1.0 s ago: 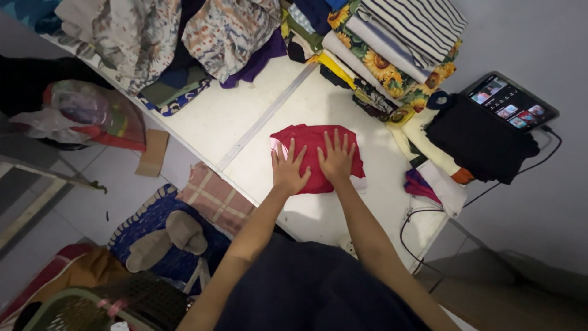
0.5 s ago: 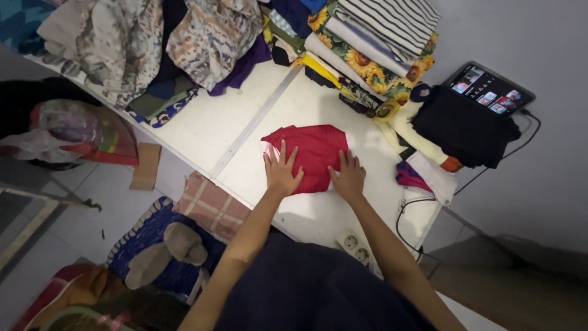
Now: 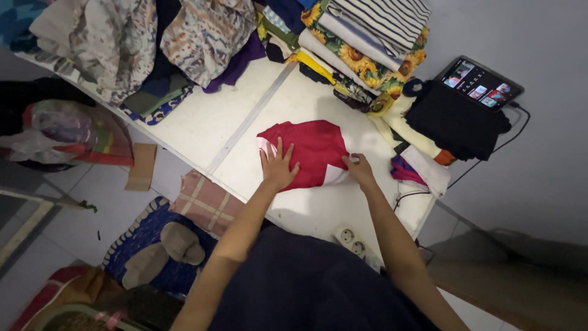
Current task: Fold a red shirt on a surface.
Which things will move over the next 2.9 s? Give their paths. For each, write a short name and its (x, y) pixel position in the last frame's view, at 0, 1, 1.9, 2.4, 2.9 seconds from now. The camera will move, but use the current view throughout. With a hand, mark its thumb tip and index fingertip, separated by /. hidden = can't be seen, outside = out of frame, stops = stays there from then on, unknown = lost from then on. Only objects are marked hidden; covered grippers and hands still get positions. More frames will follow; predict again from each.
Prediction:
red and white shirt: (304, 154) (306, 150) (296, 138) (312, 141) (315, 150)
left hand: (300, 164)/(292, 142) (325, 190)/(327, 187) (278, 141)/(295, 132) (242, 130)/(273, 114) (246, 135)/(278, 125)
right hand: (343, 156)/(354, 152) (333, 148)/(337, 141) (325, 143)/(333, 116) (356, 144)/(358, 113) (357, 147)/(356, 122)

